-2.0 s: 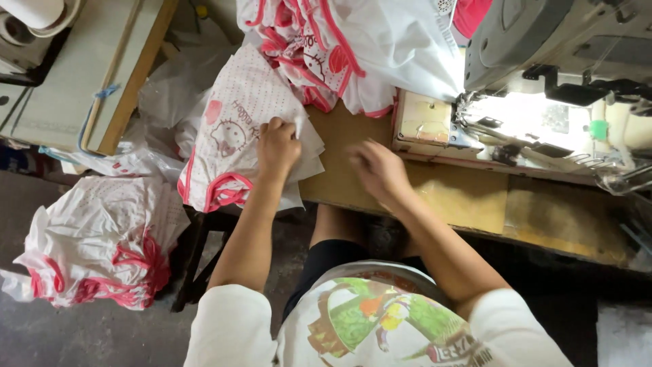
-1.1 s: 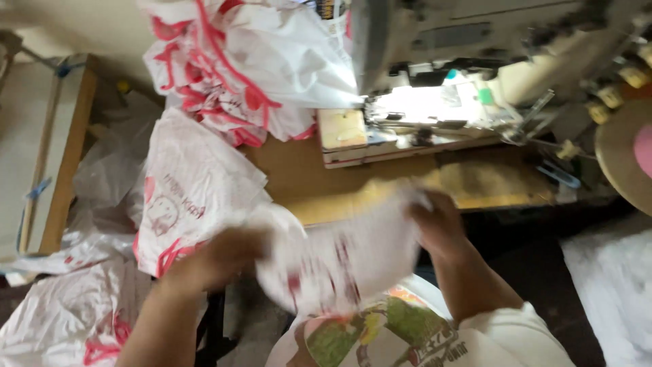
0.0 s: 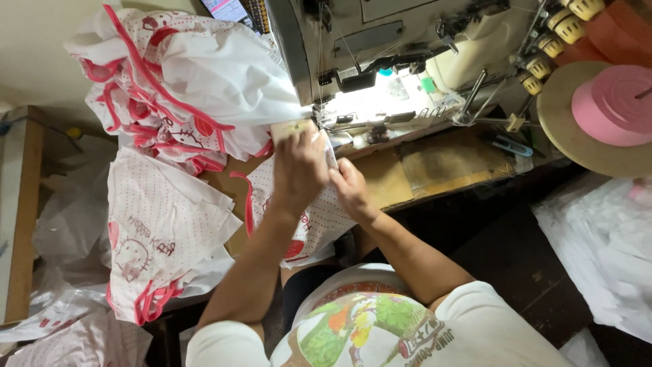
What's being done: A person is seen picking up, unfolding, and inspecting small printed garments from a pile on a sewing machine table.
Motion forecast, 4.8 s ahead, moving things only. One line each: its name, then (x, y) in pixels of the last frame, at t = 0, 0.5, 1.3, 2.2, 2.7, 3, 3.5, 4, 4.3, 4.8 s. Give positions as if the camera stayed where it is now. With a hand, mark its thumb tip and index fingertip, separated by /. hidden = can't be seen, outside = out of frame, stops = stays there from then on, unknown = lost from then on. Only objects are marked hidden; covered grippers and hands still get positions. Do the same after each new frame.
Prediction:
white Hello Kitty garment with pink trim: (304, 204) (306, 203) (303, 179) (293, 161) (284, 138) (272, 129) (265, 117) stops
white Hello Kitty garment with pink trim: (163, 226) (163, 226) (163, 226) (163, 226) (163, 226) (163, 226) (163, 226) (145, 225) (160, 230) (301, 220)
left hand: (323, 148)/(325, 135) (330, 155)/(317, 130) (258, 147)/(269, 144) (287, 193)/(297, 175) (261, 140)/(268, 125) (333, 166)/(332, 150) (248, 182)/(246, 170) (190, 226)/(187, 220) (146, 283)/(145, 274) (269, 175)/(266, 156)
right hand: (329, 168)/(329, 176) (337, 155)/(334, 166) (336, 157)/(335, 169) (337, 154)/(337, 164) (333, 156)/(334, 165) (335, 151)/(334, 165) (335, 165)/(332, 169) (189, 212)/(173, 210) (225, 204)/(213, 197) (320, 150)/(324, 152)

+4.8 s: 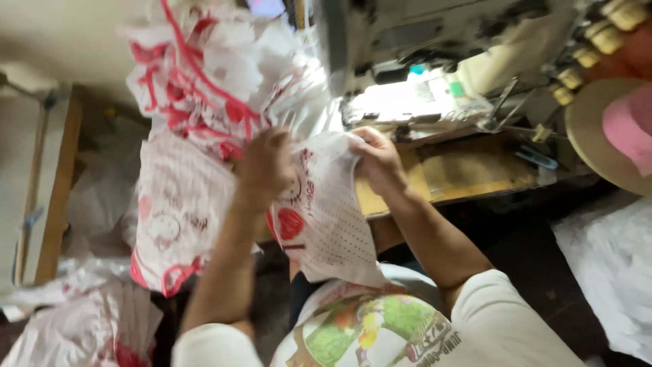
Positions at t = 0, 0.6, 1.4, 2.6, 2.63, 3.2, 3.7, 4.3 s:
white Hello Kitty garment with pink trim: (321, 209) (334, 197) (338, 199) (333, 187) (333, 187) (319, 185) (329, 176) (325, 170)
left hand: (296, 161)/(295, 143) (352, 138)/(353, 118) (340, 128)/(351, 129) (305, 209)/(311, 202) (303, 211)/(309, 203) (283, 178)/(289, 168) (309, 206)/(312, 178) (304, 186)/(315, 172)
right hand: (348, 141)/(351, 143) (357, 144)/(363, 129) (359, 153)/(356, 160) (372, 161)/(375, 151) (372, 161)/(374, 151) (357, 156)/(361, 168) (373, 156)/(369, 150) (357, 150)/(358, 158)

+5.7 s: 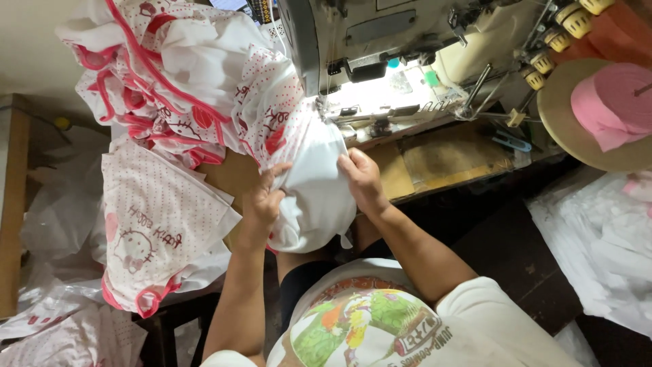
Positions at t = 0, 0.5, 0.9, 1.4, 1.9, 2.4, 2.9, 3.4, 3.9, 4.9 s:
left hand: (279, 199)/(290, 167) (274, 194)/(274, 152) (272, 193)/(281, 161) (303, 108)/(307, 100) (303, 94)/(294, 80) (303, 96)/(295, 85) (295, 86)/(292, 81) (307, 130)/(293, 99) (282, 231)/(296, 207) (283, 215)/(301, 188)
right hand: (341, 156)/(341, 167) (348, 157)/(346, 157) (356, 164)/(358, 152) (341, 161)/(343, 171) (343, 165)/(345, 173) (345, 167)/(346, 176) (345, 168)/(345, 177) (347, 170)/(345, 170) (353, 178)/(359, 163) (355, 159)/(351, 155)

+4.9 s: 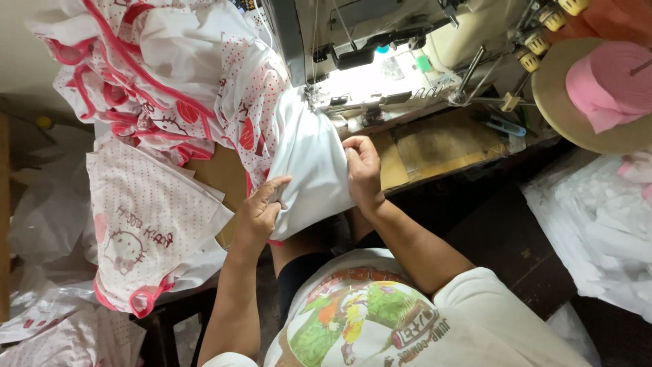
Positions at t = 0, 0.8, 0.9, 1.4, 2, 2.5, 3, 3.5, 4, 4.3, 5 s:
white Hello Kitty garment with pink trim: (290, 153) (270, 125) (263, 113) (273, 132) (232, 69) hidden hidden hidden hidden hidden hidden
white Hello Kitty garment with pink trim: (151, 222) (151, 222) (151, 222) (151, 222) (151, 222) (137, 212) (276, 265) (294, 191) (298, 192) (288, 192) (302, 176)
left hand: (276, 210)/(293, 181) (324, 148)/(325, 129) (317, 141)/(320, 123) (245, 121)/(251, 116) (184, 181)/(176, 167) (185, 226)/(178, 221) (225, 340)/(235, 344) (306, 126)/(303, 102) (300, 118)/(318, 111) (332, 141)/(321, 119) (300, 175)/(299, 161)
right hand: (347, 150)/(344, 145) (330, 137)/(330, 151) (328, 139)/(326, 151) (326, 171)/(325, 173) (320, 173)/(317, 173) (187, 208)/(175, 201) (399, 210)/(398, 216) (313, 131)/(313, 115) (334, 137)/(326, 143) (329, 156)/(327, 163) (332, 140)/(331, 149)

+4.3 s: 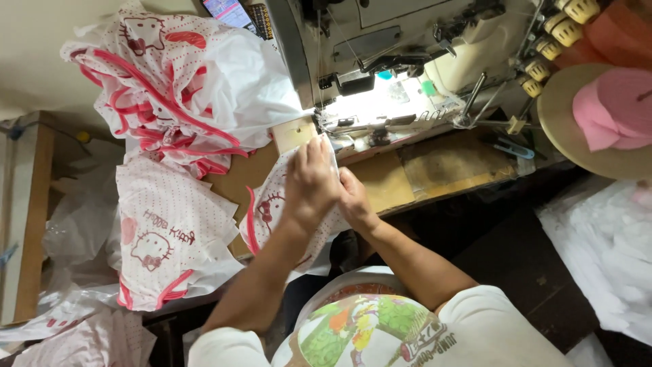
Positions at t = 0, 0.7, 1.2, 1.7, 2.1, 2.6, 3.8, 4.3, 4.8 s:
white Hello Kitty garment with pink trim: (295, 209) (309, 194) (299, 183) (298, 167) (298, 162) (300, 167) (275, 140) (267, 129) (269, 124)
left hand: (336, 163)/(326, 142) (305, 194)/(305, 181) (257, 161)/(268, 153) (307, 212)/(310, 197) (300, 202)/(309, 199) (296, 198)/(303, 184) (330, 165)/(331, 146) (320, 172)/(319, 158) (214, 223)/(218, 222)
right hand: (334, 176)/(331, 183) (336, 162)/(335, 170) (336, 165)/(335, 175) (337, 158)/(336, 167) (338, 157)/(338, 167) (338, 161)/(341, 170) (334, 156)/(336, 170) (339, 160)/(338, 167) (234, 221)/(220, 211)

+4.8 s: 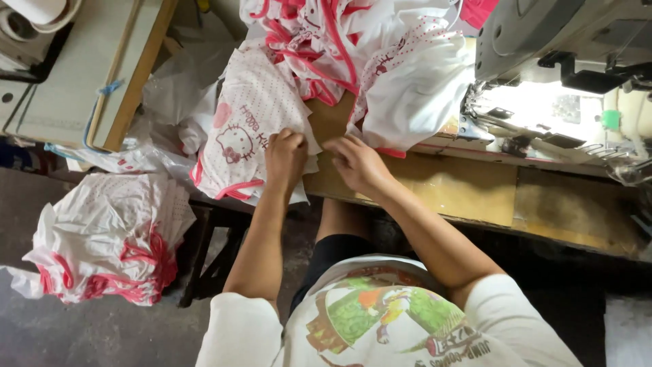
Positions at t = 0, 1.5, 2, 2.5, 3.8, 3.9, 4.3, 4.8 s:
white Hello Kitty garment with pink trim: (250, 127) (416, 183) (419, 187) (410, 175) (411, 157) (415, 151) (413, 139) (412, 128)
left hand: (300, 150)/(303, 151) (453, 112)/(463, 97) (463, 110)/(470, 118) (472, 147)/(482, 117) (380, 95)/(399, 87) (389, 84)/(409, 70) (389, 191)/(405, 184) (382, 174)/(405, 170)
right hand: (331, 160)/(324, 144) (461, 141)/(476, 128) (465, 147)/(456, 156) (465, 155)/(454, 166) (456, 152)/(449, 160) (459, 149)/(453, 158) (464, 146)/(458, 156) (463, 143)/(458, 151)

